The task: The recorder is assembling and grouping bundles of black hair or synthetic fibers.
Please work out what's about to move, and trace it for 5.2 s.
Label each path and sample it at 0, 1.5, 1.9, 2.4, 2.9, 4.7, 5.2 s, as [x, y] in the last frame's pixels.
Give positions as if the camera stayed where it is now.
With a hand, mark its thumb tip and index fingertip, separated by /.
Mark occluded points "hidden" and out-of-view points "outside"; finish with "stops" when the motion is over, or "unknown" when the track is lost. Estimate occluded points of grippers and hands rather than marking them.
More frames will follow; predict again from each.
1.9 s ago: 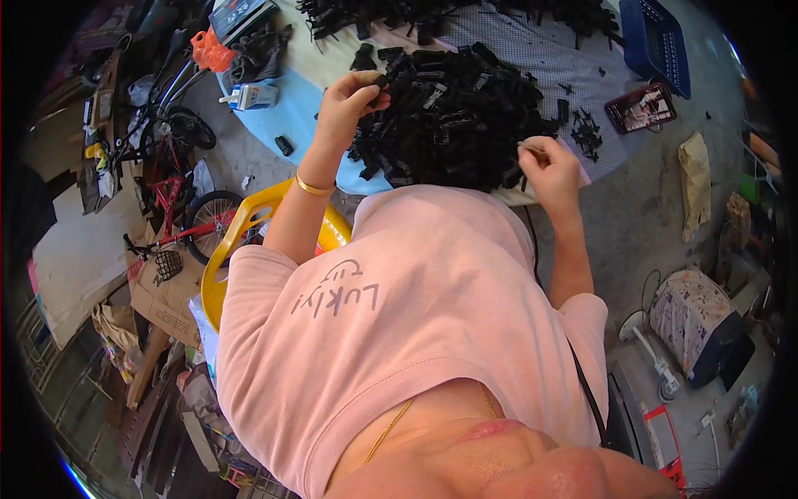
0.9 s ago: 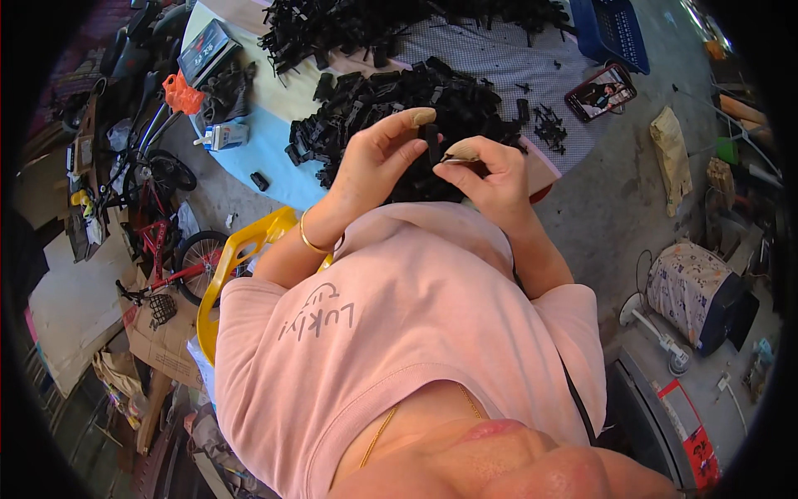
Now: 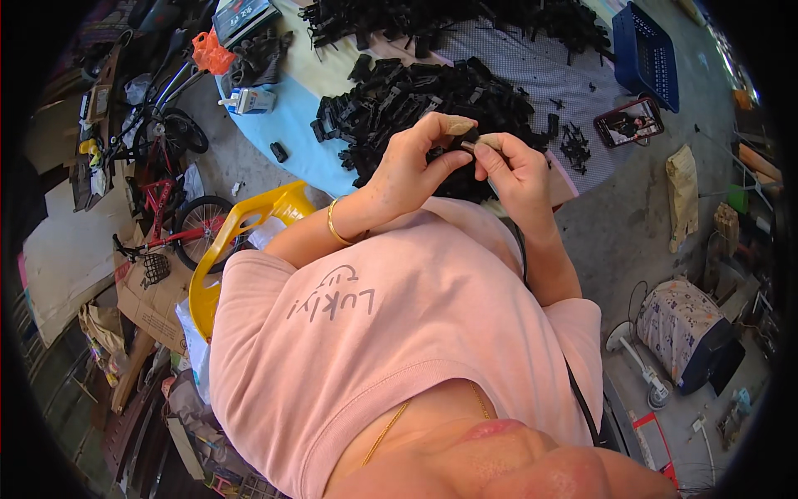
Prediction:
small trimming knife with light blue handle: [474, 150] [470, 152] [466, 153] [468, 160] [493, 166] [471, 136] [487, 144]
small black plastic part: [464, 137] [455, 138] [444, 144] hidden hidden hidden hidden
small black plastic part: hidden hidden hidden hidden [362, 40] [457, 123] [437, 110]
left hand: [460, 155]/[466, 129] [460, 158]/[466, 123] [448, 150]/[451, 129] [366, 49]/[351, 52] [375, 43]/[359, 35] [462, 138]/[457, 116] [432, 99]/[444, 82]
right hand: [480, 147]/[473, 151] [476, 146]/[464, 146] [462, 146]/[453, 147] [468, 154]/[463, 146] [487, 139]/[486, 127] [474, 132]/[467, 133] [477, 150]/[490, 135]

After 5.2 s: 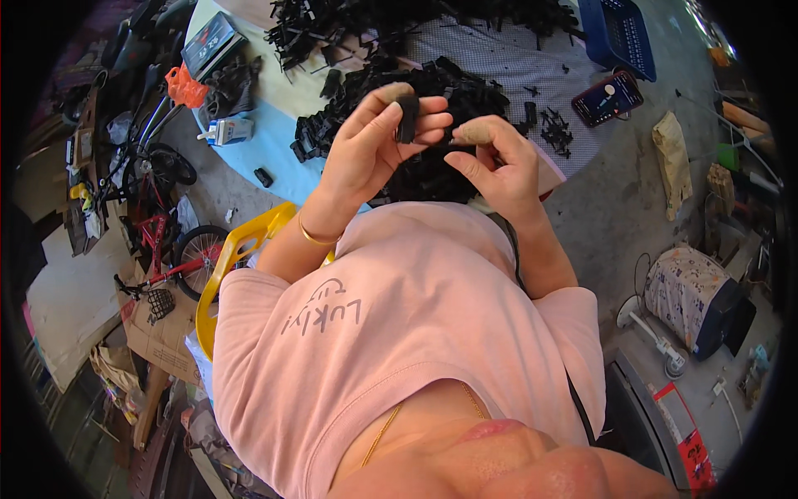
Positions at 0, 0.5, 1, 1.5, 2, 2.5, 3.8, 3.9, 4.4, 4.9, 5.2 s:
small trimming knife with light blue handle: [461, 145] [468, 146] [448, 155] [459, 181] [460, 167] [446, 178] [445, 153] [449, 154] [463, 155] [458, 180] [456, 183]
small black plastic part: [407, 119] [440, 148] [430, 143] [404, 151] hidden hidden hidden hidden hidden hidden hidden
small black plastic part: hidden hidden hidden hidden [359, 97] [431, 133] [433, 133] [436, 135] [426, 145] [429, 151] [424, 144]
left hand: [399, 108]/[410, 89] [445, 168]/[451, 131] [435, 162]/[436, 132] [403, 154]/[400, 132] [365, 100]/[362, 80] [433, 145]/[438, 121] [431, 154]/[428, 134] [433, 154]/[432, 135] [414, 132]/[437, 116] [437, 172]/[443, 132] [430, 163]/[432, 129]
right hand: [451, 153]/[463, 135] [447, 152]/[454, 138] [452, 150]/[443, 148] [452, 151]/[442, 148] [457, 157]/[451, 146] [437, 183]/[444, 170] [443, 150]/[440, 154] [446, 151]/[442, 156] [455, 162]/[464, 150] [443, 152]/[445, 142] [444, 149]/[432, 145]

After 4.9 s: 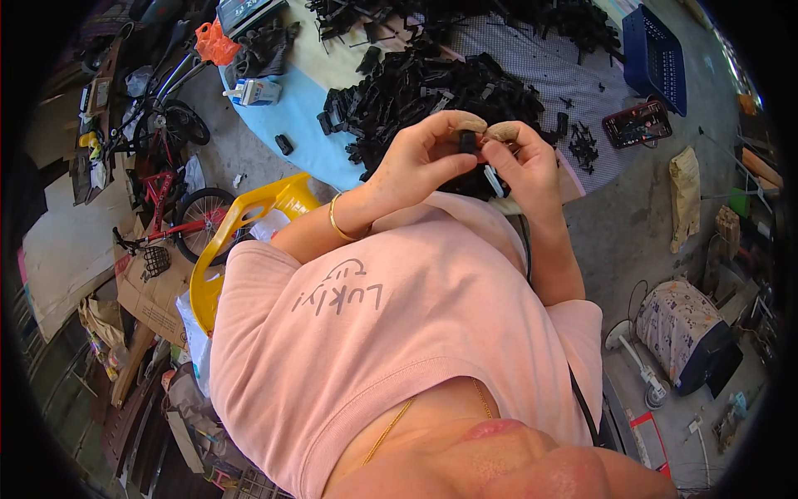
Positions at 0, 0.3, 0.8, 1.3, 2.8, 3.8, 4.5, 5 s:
small trimming knife with light blue handle: [491, 176] [489, 178] [477, 169] [475, 157] [486, 129] [503, 142] [477, 140] [462, 138]
small black plastic part: [468, 142] [463, 135] [428, 121] hidden hidden hidden hidden hidden
small black plastic part: hidden hidden hidden [424, 47] [476, 119] [466, 120] [462, 129] [441, 130]
left hand: [472, 165]/[484, 126] [467, 155]/[473, 121] [424, 126]/[429, 104] [418, 53]/[428, 36] [475, 137]/[476, 110] [454, 106]/[476, 98] [469, 148]/[472, 117] [447, 140]/[449, 115]
right hand: [480, 146]/[484, 136] [483, 143]/[471, 137] [471, 138]/[462, 136] [474, 153]/[469, 144] [493, 128]/[488, 129] [486, 147]/[498, 135] [485, 140]/[474, 132] [464, 136]/[451, 133]

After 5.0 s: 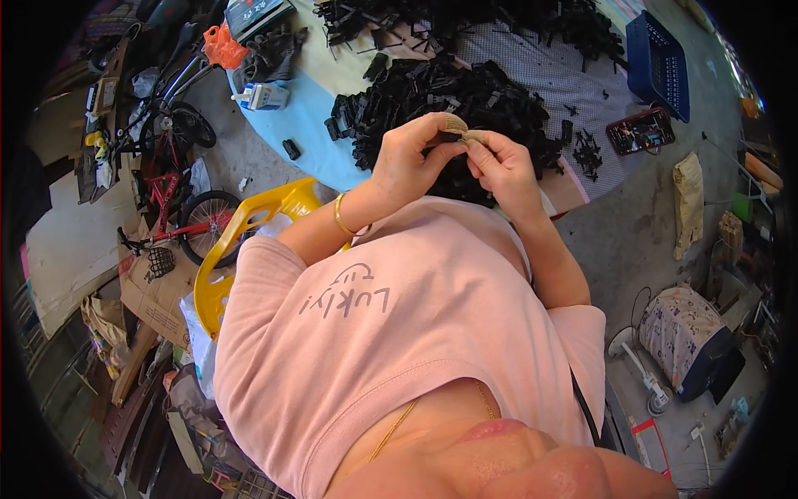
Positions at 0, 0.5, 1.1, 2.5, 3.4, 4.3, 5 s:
small trimming knife with light blue handle: [469, 146] [481, 160] [504, 167] [487, 147] [492, 179] [456, 142] [482, 161]
small black plastic part: hidden [392, 44] [457, 92] [477, 134] [466, 153] [440, 133] hidden
left hand: [454, 148]/[456, 123] [393, 50]/[394, 40] [432, 79]/[442, 87] [472, 149]/[477, 136] [462, 170]/[477, 136] [436, 135]/[441, 117] [428, 48]/[443, 39]
right hand: [471, 144]/[459, 141] [481, 157]/[477, 147] [502, 131]/[506, 111] [485, 147]/[479, 150] [470, 155]/[480, 142] [461, 142]/[453, 141] [483, 160]/[482, 151]

